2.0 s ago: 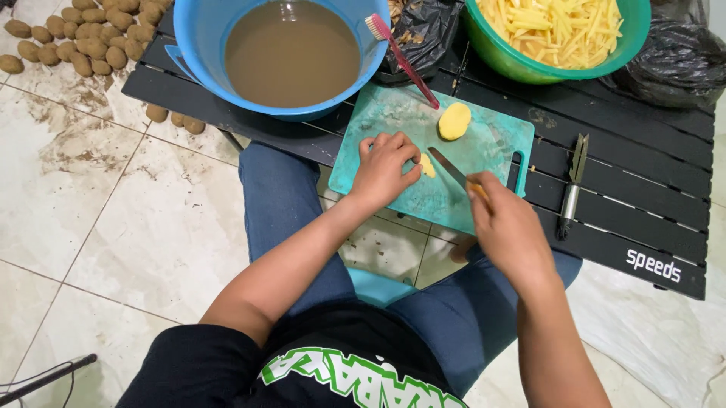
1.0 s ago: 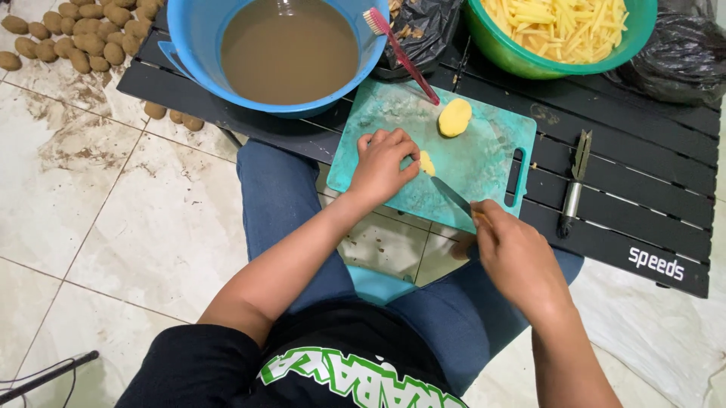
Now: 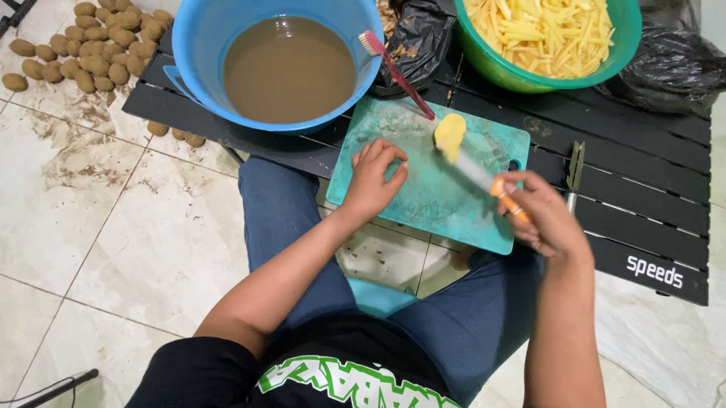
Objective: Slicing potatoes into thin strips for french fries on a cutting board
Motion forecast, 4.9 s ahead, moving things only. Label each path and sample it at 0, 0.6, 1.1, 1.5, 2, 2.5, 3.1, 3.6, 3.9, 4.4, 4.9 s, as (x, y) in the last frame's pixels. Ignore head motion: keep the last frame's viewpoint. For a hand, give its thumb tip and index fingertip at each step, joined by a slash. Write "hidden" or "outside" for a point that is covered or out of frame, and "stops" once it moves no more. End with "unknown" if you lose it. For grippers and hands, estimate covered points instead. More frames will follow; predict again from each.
orange-handled knife: (490, 182) (551, 89) (509, 169) (513, 175) (516, 174) (514, 177) (473, 178) (457, 172) (453, 172) (449, 175) (470, 232)
peeled potato half: (451, 128) (451, 128) (451, 128) (448, 128) (425, 180) (430, 170) (440, 172) stops
left hand: (406, 169)/(405, 162) (407, 172)/(406, 166) (433, 163)/(424, 138) (447, 149)/(445, 111) (423, 181)/(430, 162) (426, 165)/(427, 135) (438, 196)/(434, 153) stops
right hand: (512, 188)/(503, 176) (539, 119)/(551, 96) (506, 187)/(521, 173) (509, 192)/(523, 180) (513, 193)/(525, 180) (511, 193)/(521, 180) (478, 196)/(480, 177) (462, 202)/(459, 170) (459, 198)/(456, 171) (453, 202)/(448, 178) (478, 258)/(471, 232)

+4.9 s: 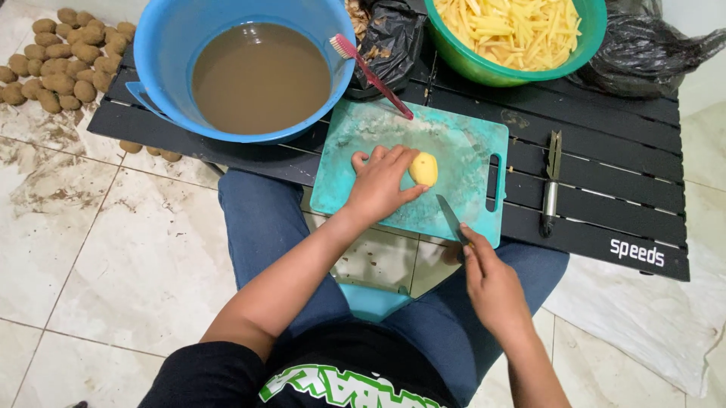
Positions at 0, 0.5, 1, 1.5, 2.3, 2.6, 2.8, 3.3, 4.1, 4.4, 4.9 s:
orange-handled knife: (457, 229) (443, 170) (436, 172) (439, 199) (437, 176) (434, 176) (430, 173) (443, 217) (441, 184) stops
right hand: (467, 255)/(459, 228) (452, 200)/(447, 172) (444, 201)/(437, 178) (448, 230)/(441, 206) (444, 205)/(440, 178) (438, 204)/(434, 180) (435, 199)/(429, 177) (448, 247)/(443, 221) (445, 204)/(450, 204) (443, 201)/(446, 205) (441, 200)/(443, 204)

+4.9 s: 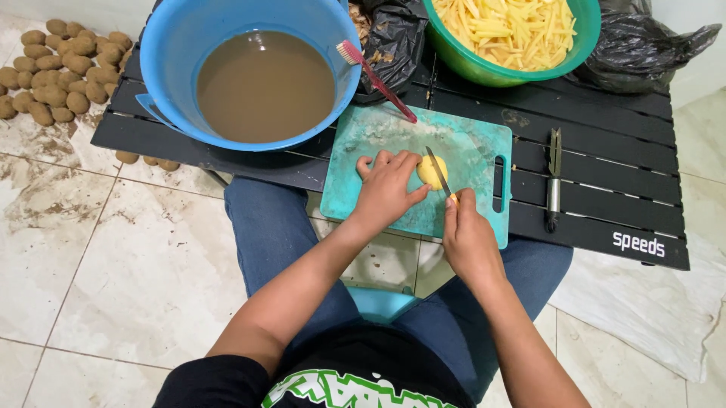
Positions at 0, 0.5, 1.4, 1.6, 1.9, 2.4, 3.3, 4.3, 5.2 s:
orange-handled knife: (445, 186) (442, 187) (462, 198) (449, 186) (443, 187) (441, 188) (441, 192) (455, 204) (440, 193)
peeled potato half: (432, 171) (431, 175) (438, 177) (437, 177) (437, 177) (442, 179) (452, 174) (452, 174) (447, 170)
left hand: (428, 188)/(420, 164) (426, 189)/(420, 165) (426, 186)/(421, 163) (426, 185)/(420, 164) (426, 185)/(420, 165) (411, 184)/(432, 155) (426, 190)/(441, 165) (410, 178)/(421, 171) (415, 179)/(419, 176)
right hand: (450, 200)/(451, 205) (442, 201)/(449, 216) (471, 224)/(470, 229) (454, 210)/(455, 215) (448, 208)/(453, 216) (445, 206)/(449, 216) (442, 210)/(447, 221) (459, 226)/(464, 244) (444, 215)/(450, 223)

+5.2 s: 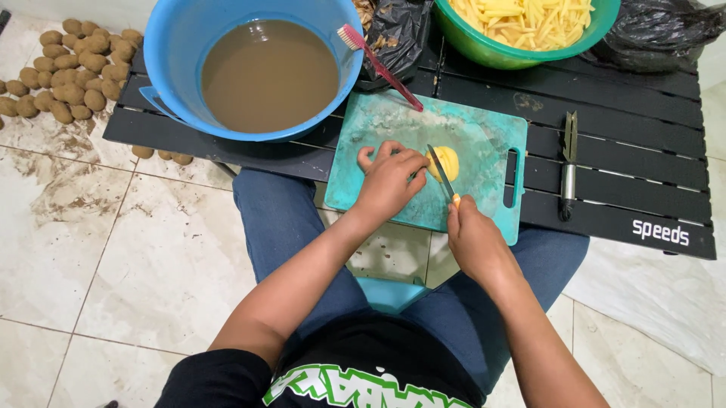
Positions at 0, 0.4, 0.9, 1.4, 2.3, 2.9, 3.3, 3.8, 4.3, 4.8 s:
orange-handled knife: (448, 186) (445, 187) (451, 205) (455, 216) (449, 186) (449, 182) (455, 191) (461, 188) (447, 190) (484, 191)
peeled potato half: (444, 163) (477, 164) stops
small potato end slice: hidden hidden hidden (431, 188) (419, 169) stops
half-moon potato slice: hidden hidden (435, 182) (442, 181) (465, 168) stops
left hand: (421, 172)/(426, 169) (420, 170)/(423, 162) (424, 174)/(426, 159) (424, 188)/(424, 184) (416, 174)/(413, 158) (420, 181)/(412, 167) (419, 180)/(410, 168) stops
right hand: (452, 208)/(459, 217) (450, 210)/(457, 218) (458, 226)/(454, 238) (462, 232)/(462, 250) (458, 206)/(454, 206) (459, 197)/(456, 188) (466, 210)/(461, 192) (473, 202)/(468, 192) (459, 206)/(457, 187) (505, 193)/(495, 188)

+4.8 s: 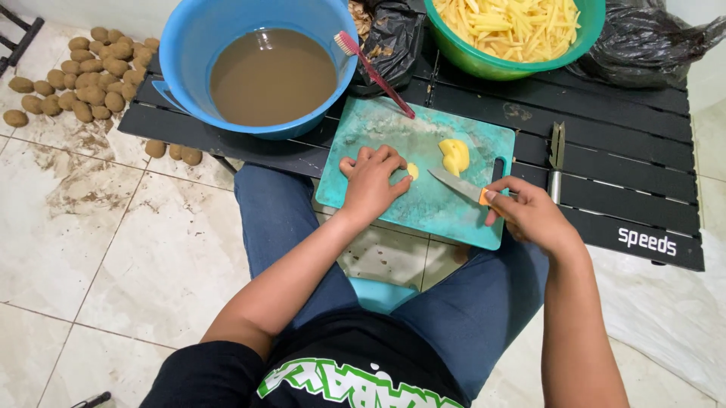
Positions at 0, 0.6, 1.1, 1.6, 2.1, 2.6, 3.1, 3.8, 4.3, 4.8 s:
orange-handled knife: (474, 194) (470, 186) (526, 76) (518, 157) (508, 170) (507, 166) (506, 168) (438, 203) (428, 213) (429, 212)
small potato end slice: (412, 171) (425, 158) hidden hidden hidden hidden hidden hidden hidden hidden
half-moon potato slice: (450, 167) (450, 167) (450, 167) (450, 167) (444, 172) (448, 175) (417, 178) (409, 178) (410, 175) (413, 173)
left hand: (409, 179)/(402, 171) (406, 170)/(402, 152) (402, 166)/(401, 155) (418, 171)/(410, 168) (441, 171)/(426, 174) (443, 190)/(447, 168) (423, 161)/(412, 169) (407, 193)/(407, 175) stops
right hand: (494, 196)/(485, 191) (489, 186)/(481, 182) (526, 94)/(535, 81) (514, 172)/(527, 165) (501, 185)/(512, 181) (500, 185)/(511, 180) (499, 186)/(508, 180) (443, 222)/(449, 211) (429, 232)/(434, 221) (434, 230)/(435, 225)

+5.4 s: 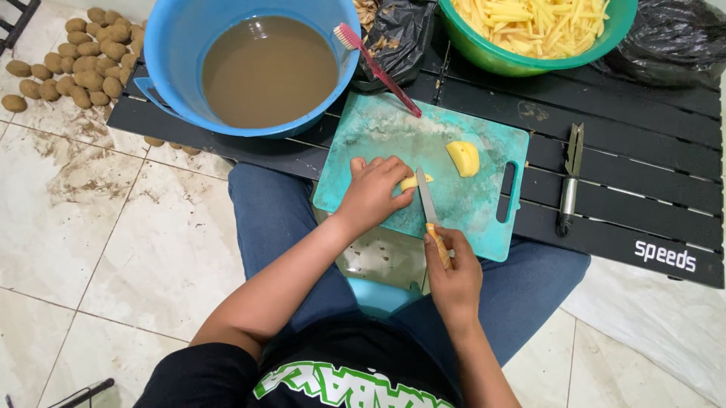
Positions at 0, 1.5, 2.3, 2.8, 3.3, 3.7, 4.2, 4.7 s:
orange-handled knife: (430, 219) (455, 209) (425, 52) (397, 45) (437, 76) (440, 85) (483, 173) (471, 194)
left hand: (413, 192)/(408, 181) (410, 194)/(407, 180) (410, 188)/(404, 182) (409, 187)/(402, 183) (408, 185)/(402, 182) (417, 198)/(408, 176) (412, 175)/(407, 176) (402, 193)/(403, 176)
right hand: (432, 237)/(435, 232) (452, 232)/(461, 220) (439, 71)/(439, 65) (410, 56)/(420, 56) (452, 92)/(461, 90) (459, 106)/(467, 105) (497, 193)/(504, 191) (484, 212)/(493, 210)

